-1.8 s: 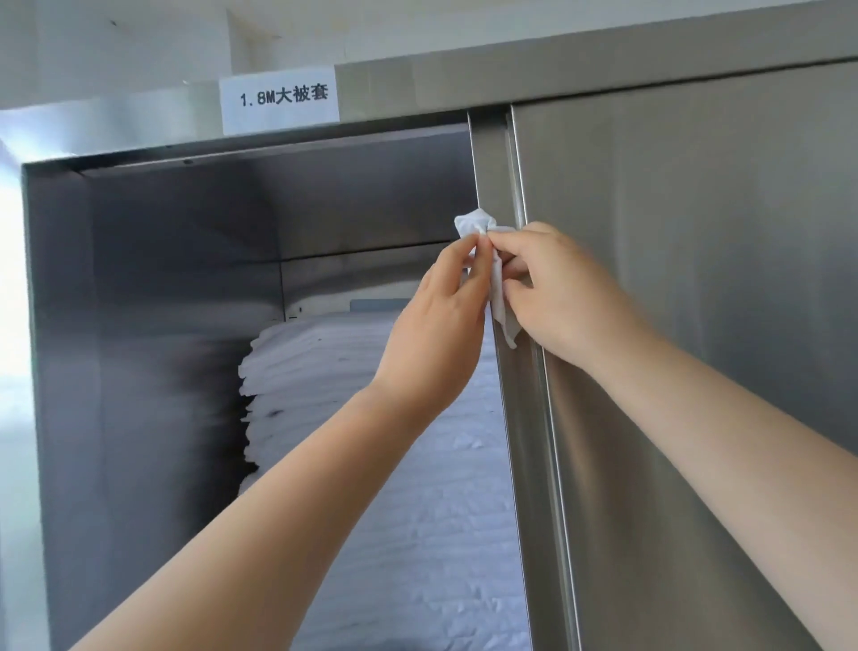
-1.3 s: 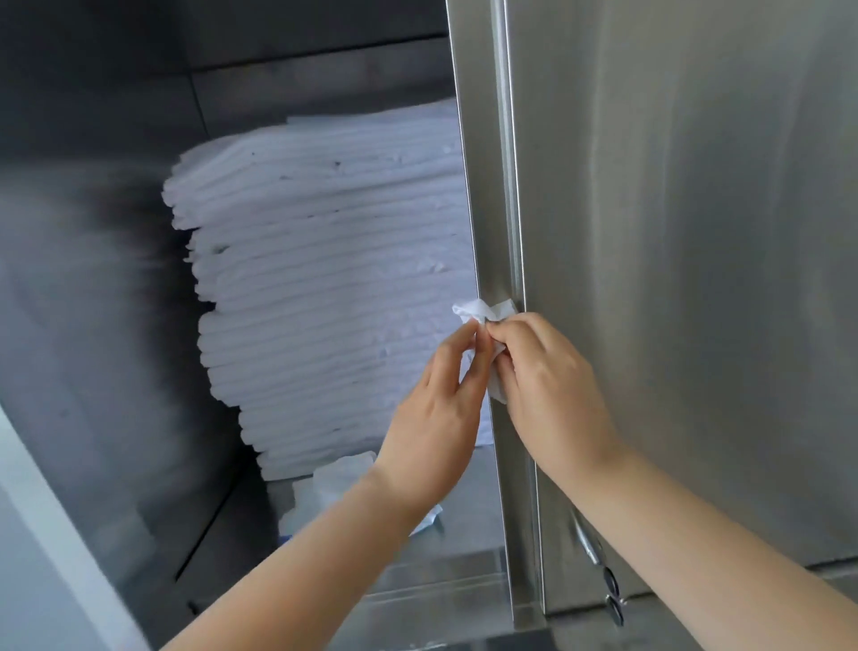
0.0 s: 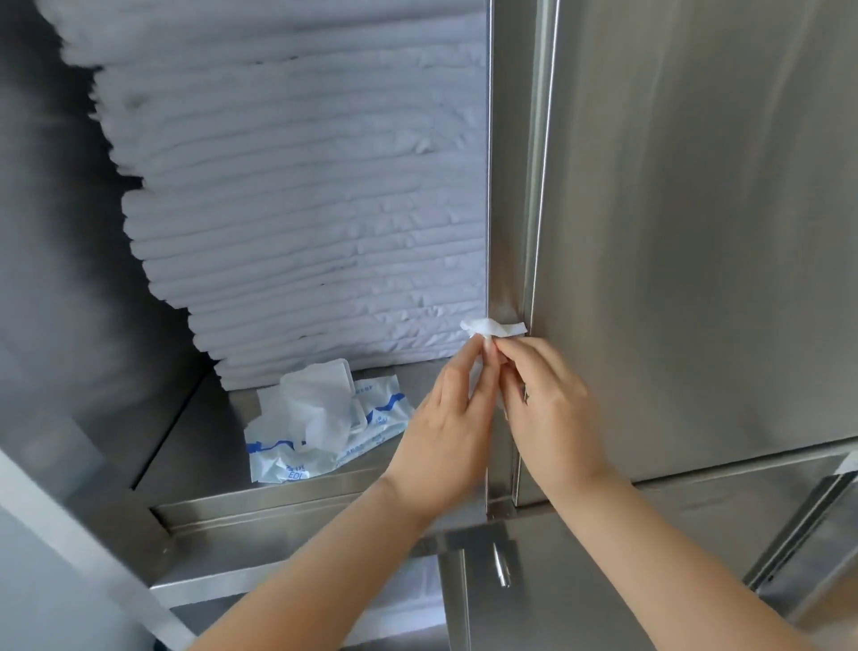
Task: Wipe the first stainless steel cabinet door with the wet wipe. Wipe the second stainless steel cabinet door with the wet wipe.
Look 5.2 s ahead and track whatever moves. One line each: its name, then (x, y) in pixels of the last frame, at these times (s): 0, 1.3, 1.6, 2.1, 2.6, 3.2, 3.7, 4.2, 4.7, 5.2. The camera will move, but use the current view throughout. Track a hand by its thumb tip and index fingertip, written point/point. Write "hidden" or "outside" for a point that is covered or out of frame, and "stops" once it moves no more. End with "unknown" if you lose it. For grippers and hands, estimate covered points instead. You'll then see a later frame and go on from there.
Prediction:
white wet wipe: (491, 334) outside outside (487, 335) (486, 491) (593, 418) (852, 351) outside outside outside

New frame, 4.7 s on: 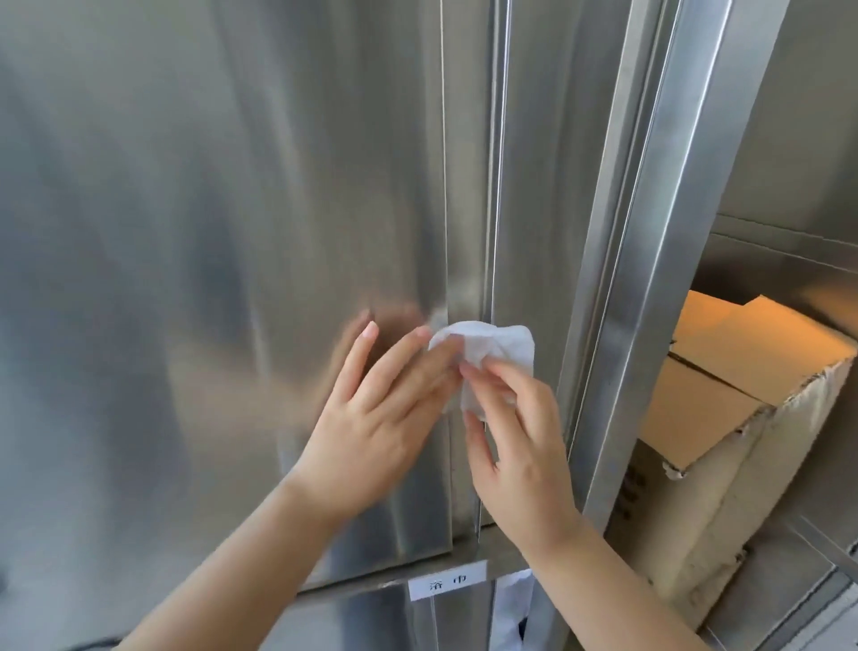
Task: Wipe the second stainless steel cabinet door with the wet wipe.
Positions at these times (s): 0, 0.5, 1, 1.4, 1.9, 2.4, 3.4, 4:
white wet wipe: (485, 356) (482, 320) (490, 76) outside outside (483, 319) (476, 375) outside
left hand: (419, 381)/(450, 351) (391, 272)/(411, 220) (348, 101)/(367, 79) (351, 115)/(376, 65) (354, 137)/(377, 78) (363, 173)/(372, 196) (380, 231)/(369, 244) (356, 224)/(362, 250)
right hand: (480, 401)/(471, 359) (432, 375)/(451, 301) (471, 150)/(446, 75) outside outside (472, 356)/(466, 322) (476, 401)/(470, 378) outside

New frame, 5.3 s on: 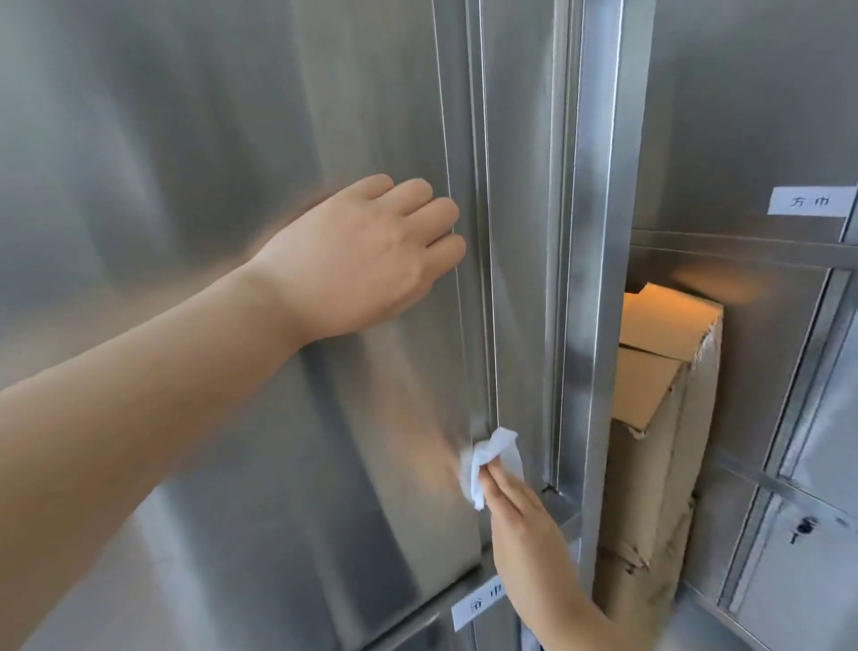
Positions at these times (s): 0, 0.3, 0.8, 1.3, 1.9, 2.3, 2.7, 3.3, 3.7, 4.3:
white wet wipe: (492, 459) (497, 534) (490, 510) (469, 183) outside outside (471, 290) (488, 543) (479, 401) outside
left hand: (421, 244)/(407, 252) (419, 243)/(407, 248) (415, 243)/(406, 251) (416, 202)/(411, 213) outside outside/(375, 2) (418, 249)/(401, 255) (417, 282)/(394, 287) (413, 269)/(393, 279) (374, 55)/(361, 79)
right hand: (501, 550)/(475, 489) (495, 600)/(474, 542) (496, 531)/(475, 510) (471, 205)/(442, 175) outside outside (472, 292)/(455, 289) (494, 562)/(490, 571) (483, 401)/(469, 411) outside

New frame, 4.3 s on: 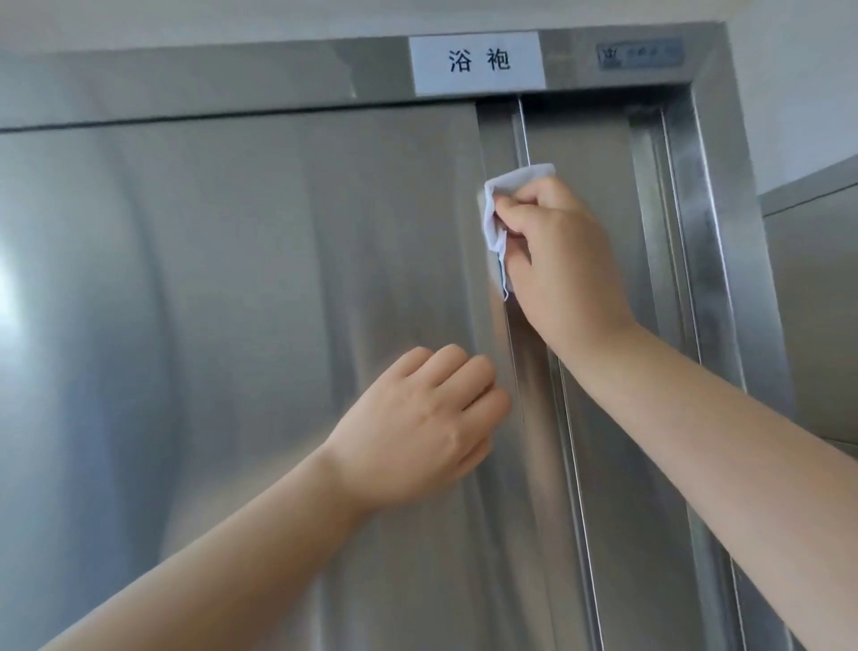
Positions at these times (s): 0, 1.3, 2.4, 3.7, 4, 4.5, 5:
white wet wipe: (507, 207) outside (732, 599) (723, 466) (706, 383) (684, 200) (670, 108)
left hand: (476, 401)/(468, 410) outside outside (721, 500)/(714, 434) (718, 409)/(702, 369) (675, 237)/(683, 207) (669, 111)/(662, 134)
right hand: (515, 227)/(496, 211) outside outside/(716, 595) (784, 509)/(741, 480) (771, 493)/(732, 462) (748, 429)/(712, 425) (749, 421)/(719, 422)

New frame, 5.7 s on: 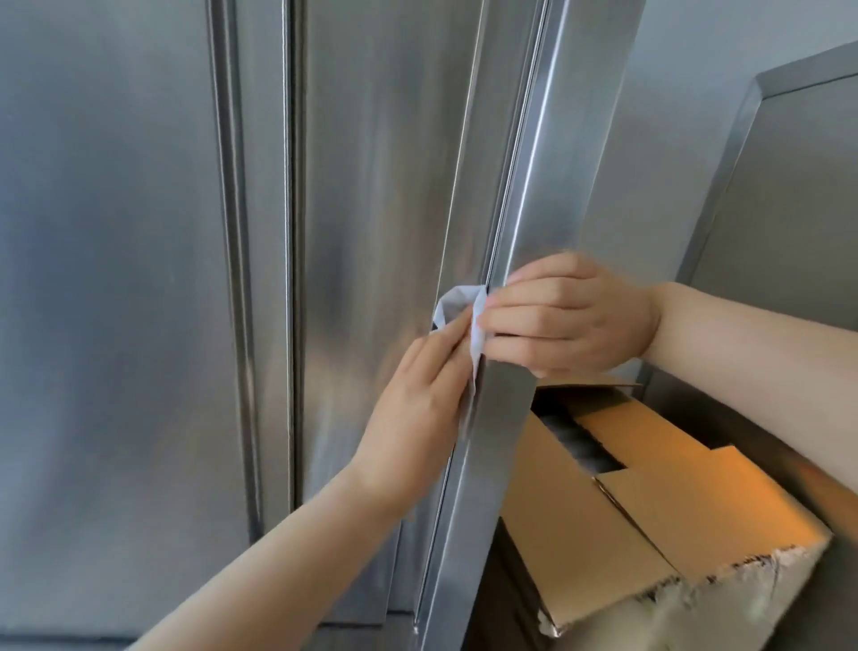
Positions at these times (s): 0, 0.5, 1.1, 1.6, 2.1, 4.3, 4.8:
white wet wipe: (464, 314) (451, 390) (438, 463) (509, 97) outside hidden outside

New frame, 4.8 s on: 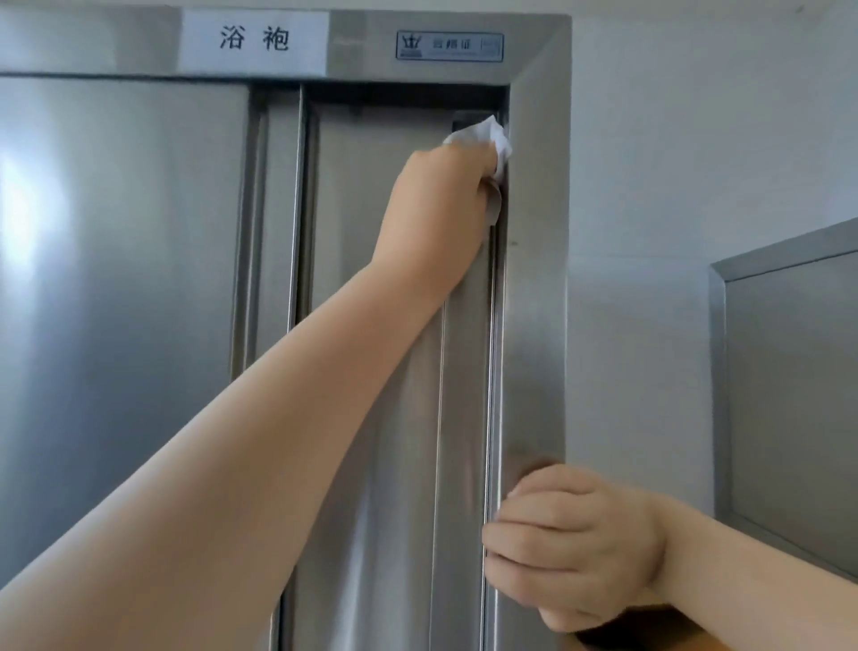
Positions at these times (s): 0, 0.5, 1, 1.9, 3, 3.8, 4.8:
white wet wipe: (485, 148) (481, 157) outside outside outside (427, 224) outside
left hand: (457, 202)/(471, 210) (452, 212)/(470, 213) outside outside outside/(385, 609) (377, 485)/(382, 424) (347, 595)/(384, 543)
right hand: (529, 554)/(489, 548) (523, 540)/(487, 540) outside outside outside (435, 280)/(414, 279) outside/(423, 650)

